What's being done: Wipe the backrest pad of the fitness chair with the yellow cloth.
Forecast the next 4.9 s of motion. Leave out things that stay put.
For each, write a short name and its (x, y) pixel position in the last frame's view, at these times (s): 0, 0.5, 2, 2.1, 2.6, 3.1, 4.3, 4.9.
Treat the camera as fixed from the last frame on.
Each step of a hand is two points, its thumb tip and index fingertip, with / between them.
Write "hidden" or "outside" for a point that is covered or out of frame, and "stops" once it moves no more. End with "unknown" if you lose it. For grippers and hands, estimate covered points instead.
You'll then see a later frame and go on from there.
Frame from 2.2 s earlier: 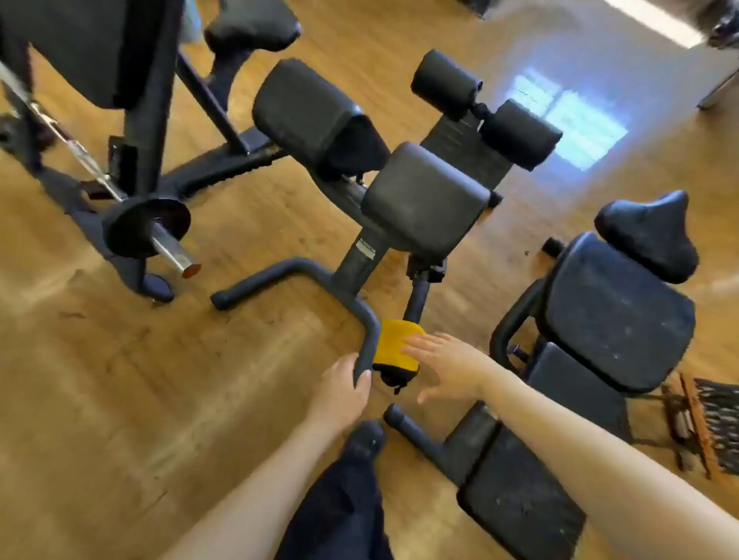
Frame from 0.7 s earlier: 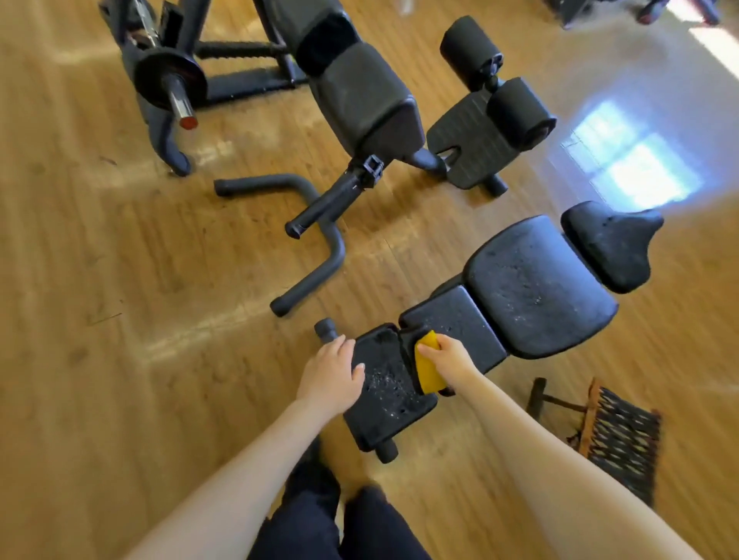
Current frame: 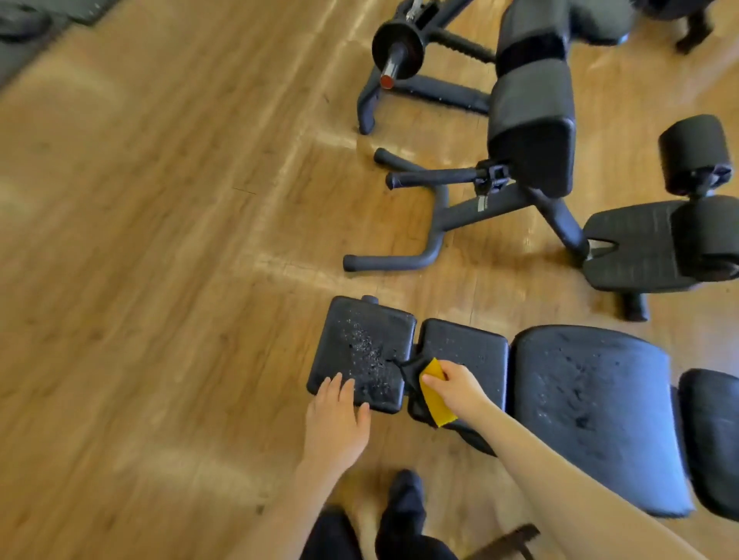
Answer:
yellow cloth with black trim: (433, 391) (406, 354) (397, 387) (398, 388) (392, 410) (400, 325) (396, 328) (389, 393)
left hand: (365, 395)/(350, 370) (384, 410)/(357, 390) (411, 421)/(371, 399) (411, 420)/(370, 398) (407, 417)/(359, 405) (401, 403)/(357, 395) (400, 405)/(349, 399) (400, 406)/(346, 401)
right hand: (422, 375)/(429, 387) (406, 356)/(406, 344) (399, 394)/(385, 372) (401, 391)/(385, 373) (394, 406)/(373, 405) (408, 327)/(392, 313) (399, 329)/(388, 316) (391, 390)/(371, 386)

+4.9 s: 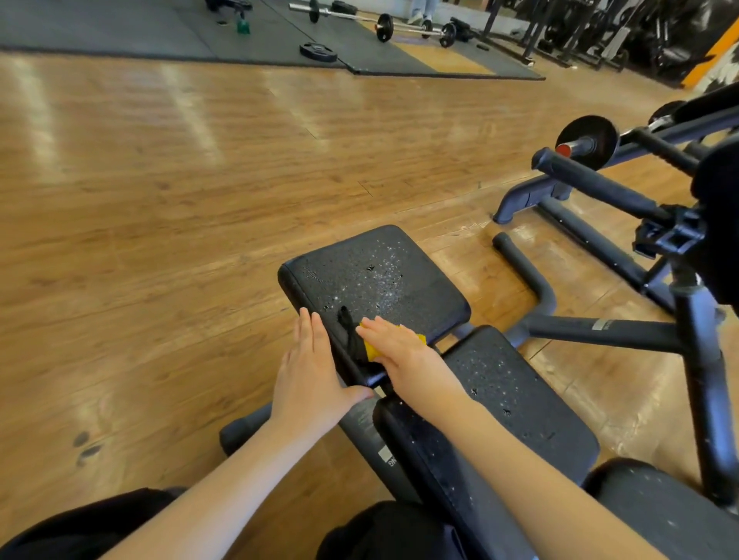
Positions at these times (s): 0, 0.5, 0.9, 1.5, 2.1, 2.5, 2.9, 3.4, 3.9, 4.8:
yellow cloth with black trim: (374, 346) (410, 304) (354, 345) (392, 291) (408, 292) (361, 303) (346, 323) (401, 268) (352, 305) (376, 276)
right hand: (379, 353)/(358, 319) (416, 308)/(409, 282) (365, 359)/(340, 317) (400, 295)/(390, 271) (416, 297)/(404, 274) (371, 309)/(360, 284) (349, 330)/(334, 301) (405, 274)/(405, 253) (359, 309)/(342, 282) (385, 282)/(373, 258)

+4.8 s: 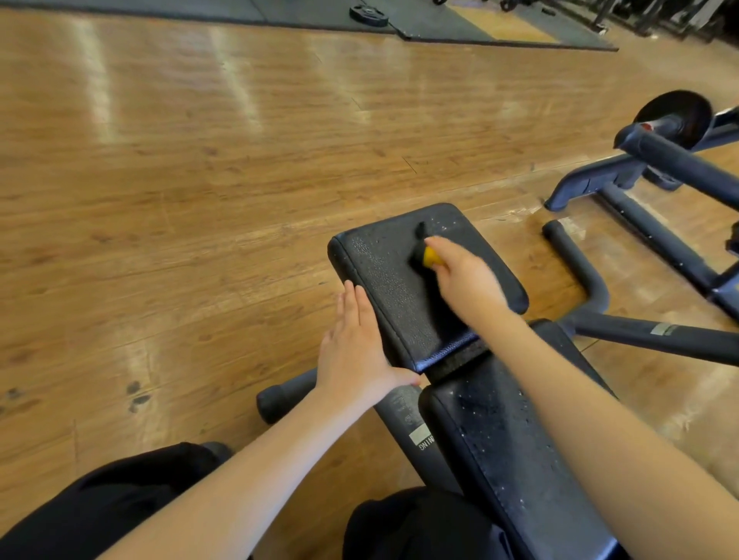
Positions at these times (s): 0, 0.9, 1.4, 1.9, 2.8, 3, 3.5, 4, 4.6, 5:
yellow cloth with black trim: (430, 256) (452, 229) (366, 266) (374, 221) (367, 267) (403, 322) (375, 234) (415, 301) (390, 213) (438, 311)
right hand: (438, 263)/(427, 237) (456, 238)/(449, 214) (374, 269)/(357, 239) (386, 227)/(368, 209) (377, 273)/(353, 250) (414, 328)/(387, 303) (385, 238)/(367, 216) (426, 310)/(406, 279) (398, 218)/(386, 199) (448, 324)/(432, 289)

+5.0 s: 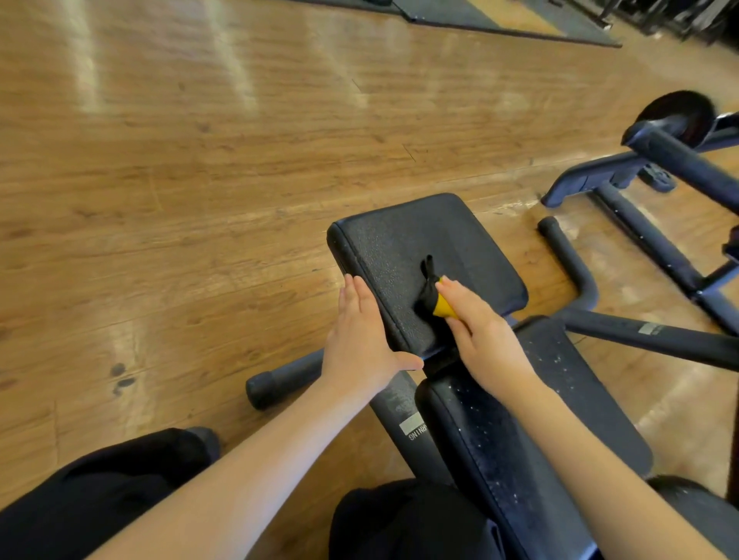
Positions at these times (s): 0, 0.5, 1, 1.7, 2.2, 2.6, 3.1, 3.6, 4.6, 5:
yellow cloth with black trim: (440, 304) (422, 203) (462, 289) (443, 211) (456, 257) (439, 200) (487, 273) (466, 205) (531, 285) (480, 214)
right hand: (449, 318)/(434, 281) (431, 212)/(419, 187) (464, 300)/(458, 261) (449, 223)/(443, 194) (462, 267)/(452, 235) (446, 212)/(437, 186) (493, 283)/(483, 249) (465, 216)/(460, 194) (519, 275)/(511, 289) (472, 203)/(470, 220)

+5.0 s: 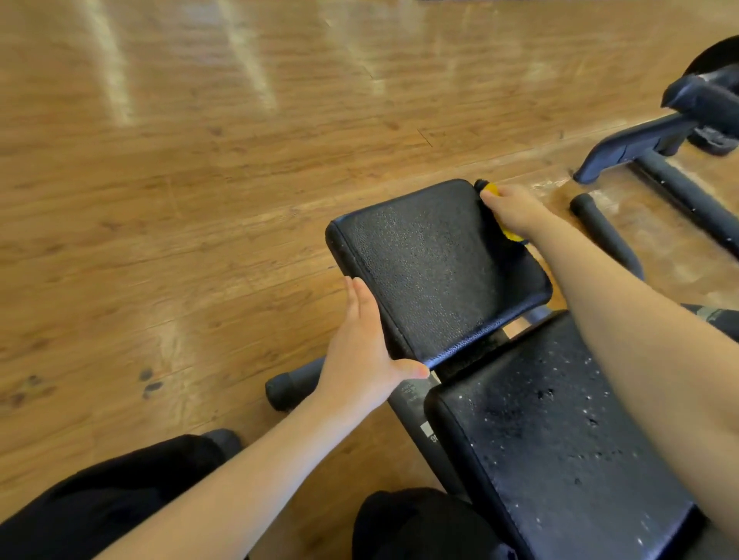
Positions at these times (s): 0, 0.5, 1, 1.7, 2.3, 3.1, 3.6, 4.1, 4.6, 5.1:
yellow cloth with black trim: (494, 200) (552, 273) (486, 189) (367, 197) (341, 207) (329, 222) (353, 200) (331, 237) (359, 287) (397, 324)
left hand: (432, 365)/(356, 264) (430, 366)/(358, 266) (432, 366)/(355, 265) (432, 362)/(357, 266) (434, 361)/(359, 265) (434, 362)/(358, 271) (432, 361)/(358, 274) (430, 359)/(333, 280) (348, 334)/(335, 220) (344, 331)/(339, 217)
right hand: (484, 189)/(483, 207) (537, 261)/(541, 289) (473, 179)/(476, 200) (365, 199)/(379, 212) (335, 206)/(345, 212) (318, 220)/(319, 219) (353, 203)/(352, 204) (332, 238)/(317, 219) (358, 304)/(346, 278) (382, 356)/(358, 339)

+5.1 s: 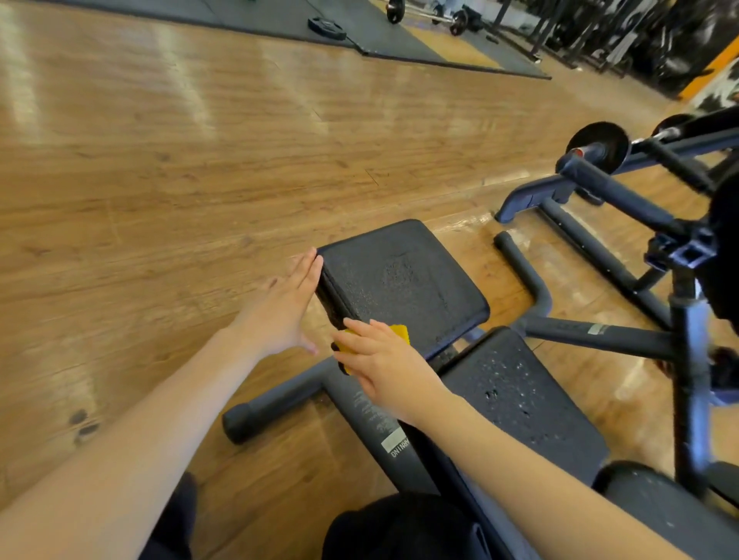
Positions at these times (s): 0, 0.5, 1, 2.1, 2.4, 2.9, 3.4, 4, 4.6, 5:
yellow cloth with black trim: (372, 342) (377, 355) (433, 339) (469, 320) (430, 343) (472, 313) (437, 292) (389, 365) (392, 367) (526, 337)
left hand: (323, 351)/(319, 250) (352, 336)/(319, 253) (387, 373)/(357, 286) (401, 408)/(370, 301) (398, 407)/(370, 302) (394, 404)/(370, 302) (402, 380)/(358, 291) (362, 400)/(361, 293) (366, 402)/(362, 295) (445, 481)/(427, 366)
right hand: (360, 371)/(337, 357) (378, 383)/(353, 378) (435, 352)/(414, 332) (469, 334)/(458, 299) (433, 356)/(414, 326) (472, 313)/(461, 284) (439, 303)/(433, 275) (398, 392)/(370, 361) (411, 380)/(373, 367) (536, 335)/(516, 309)

